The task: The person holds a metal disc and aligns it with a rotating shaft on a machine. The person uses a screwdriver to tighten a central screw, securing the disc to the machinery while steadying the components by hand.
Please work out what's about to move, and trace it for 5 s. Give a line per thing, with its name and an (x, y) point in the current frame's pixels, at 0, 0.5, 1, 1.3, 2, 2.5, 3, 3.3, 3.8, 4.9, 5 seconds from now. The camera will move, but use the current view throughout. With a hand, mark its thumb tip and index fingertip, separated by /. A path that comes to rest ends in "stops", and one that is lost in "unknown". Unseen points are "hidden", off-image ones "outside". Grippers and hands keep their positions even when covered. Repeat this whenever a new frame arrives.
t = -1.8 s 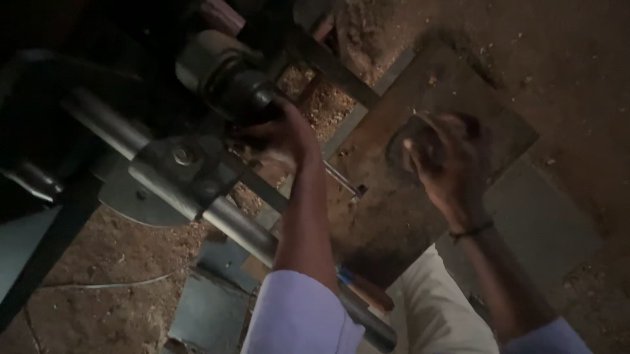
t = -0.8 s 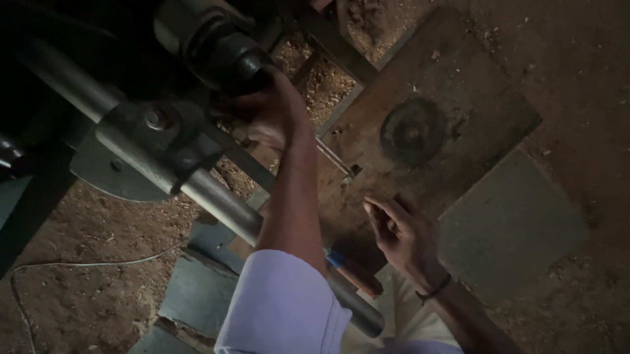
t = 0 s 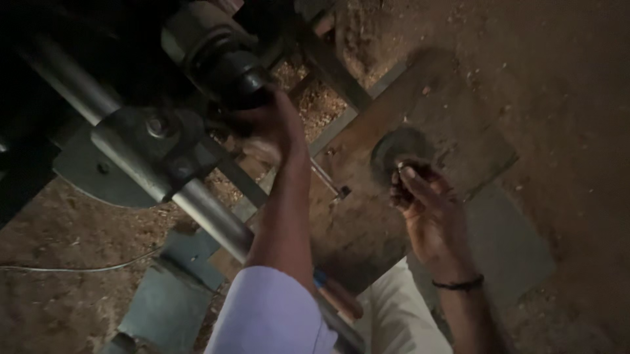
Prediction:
round metal disc: (401, 156) (401, 156) (398, 154) (398, 159) (429, 149) (410, 156) (406, 148) (405, 139) (405, 141) (413, 179) (412, 173)
left hand: (269, 86)/(223, 107) (270, 85)/(213, 115) (265, 84)/(213, 107) (266, 89)/(208, 120) (266, 85)/(210, 118) (273, 92)/(214, 123) (272, 92)/(207, 124) (273, 93)/(211, 126) (274, 91)/(213, 128) (269, 83)/(219, 113) (265, 81)/(217, 116)
right hand: (414, 176)/(404, 167) (413, 171)/(410, 162) (376, 179)/(422, 125) (396, 156)/(409, 130) (435, 177)/(433, 176) (411, 178)/(419, 182) (412, 171)/(423, 178) (411, 158)/(415, 169) (410, 163)/(417, 170) (428, 170)/(422, 149) (415, 157)/(416, 144)

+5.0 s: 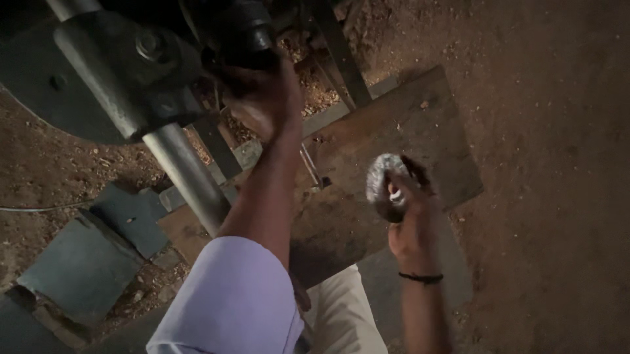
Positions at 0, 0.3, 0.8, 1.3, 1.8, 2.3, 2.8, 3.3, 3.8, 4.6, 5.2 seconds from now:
round metal disc: (392, 188) (357, 184) (357, 179) (347, 170) (371, 202) (343, 182) (358, 175) (347, 192) (340, 173) (356, 199) (349, 206)
left hand: (271, 43)/(204, 61) (281, 40)/(217, 51) (232, 97)/(227, 57) (216, 73)/(219, 42) (219, 93)/(219, 55) (207, 74)/(212, 42) (214, 83)/(211, 41) (229, 87)/(218, 49) (200, 96)/(210, 52) (207, 89)/(222, 45) (202, 72)/(214, 31)
right hand: (397, 174)/(401, 162) (341, 167)/(362, 151) (344, 151)/(357, 139) (343, 152)/(360, 141) (360, 175)/(372, 160) (344, 162)/(355, 152) (351, 160)/(359, 148) (344, 165)/(352, 155) (345, 151)/(353, 147) (349, 170)/(362, 156) (352, 168)/(362, 156)

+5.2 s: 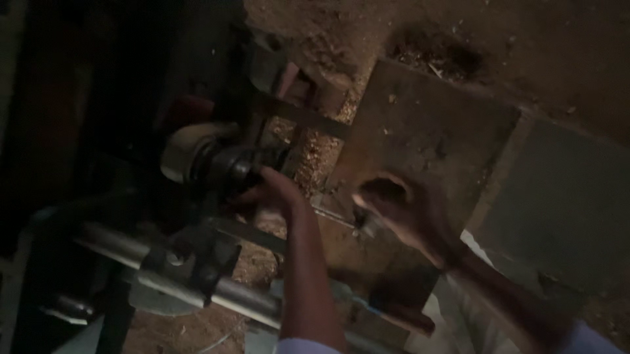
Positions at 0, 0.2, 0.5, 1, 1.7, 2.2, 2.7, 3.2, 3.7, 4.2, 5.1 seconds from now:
round metal disc: (377, 205) (361, 192) (363, 190) (369, 191) (358, 185) (377, 202) (358, 177) (376, 200) (356, 181) (374, 199) (348, 179)
left hand: (247, 200)/(233, 176) (257, 211)/(236, 195) (249, 200)/(235, 176) (259, 208)/(239, 187) (261, 210)/(237, 192) (258, 208)/(239, 188) (249, 203)/(234, 183) (263, 205)/(243, 179) (267, 210)/(246, 188) (251, 198)/(240, 177) (260, 160)/(245, 191)
right hand: (353, 184)/(359, 167) (348, 188)/(355, 168) (353, 188)/(358, 169) (351, 183)/(357, 166) (346, 182)/(350, 165) (355, 189)/(360, 171) (348, 175)/(353, 158) (354, 187)/(360, 171) (343, 177)/(349, 162) (352, 184)/(357, 166) (342, 174)/(350, 160)

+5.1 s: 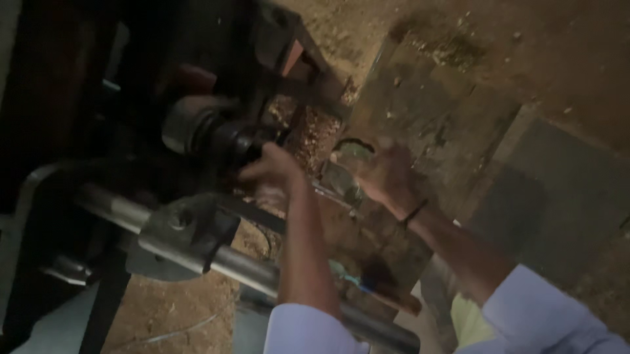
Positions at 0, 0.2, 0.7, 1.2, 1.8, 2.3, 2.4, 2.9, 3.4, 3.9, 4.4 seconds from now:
round metal disc: (349, 168) (382, 183) (357, 169) (376, 190) (363, 178) (360, 175) (342, 171) (368, 191) (345, 169) (365, 189) (350, 162)
left hand: (262, 146)/(245, 176) (266, 140)/(249, 175) (261, 138)/(247, 167) (260, 137)/(244, 170) (256, 134)/(243, 166) (259, 137)/(245, 172) (260, 137)/(247, 171) (255, 135)/(245, 163) (258, 133)/(246, 159) (257, 135)/(247, 165) (255, 131)/(245, 167)
right hand: (343, 163)/(353, 150) (357, 165)/(366, 150) (348, 165)/(357, 149) (350, 171)/(357, 152) (346, 163)/(355, 145) (342, 166)/(348, 148) (343, 164)/(339, 144) (343, 170)/(349, 154) (335, 160)/(342, 146) (342, 168)/(353, 148) (336, 153)/(347, 142)

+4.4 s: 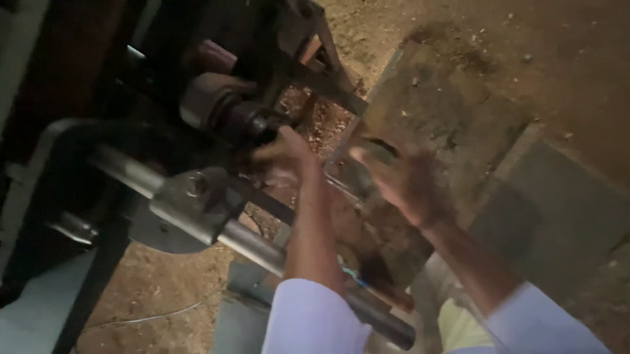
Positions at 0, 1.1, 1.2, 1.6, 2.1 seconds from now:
round metal disc: (370, 169) (353, 182) (368, 190) (386, 196) (355, 175)
right hand: (358, 159)/(369, 150) (356, 177)/(352, 157) (356, 176)/(362, 159) (360, 170)/(371, 157) (347, 163)/(355, 150)

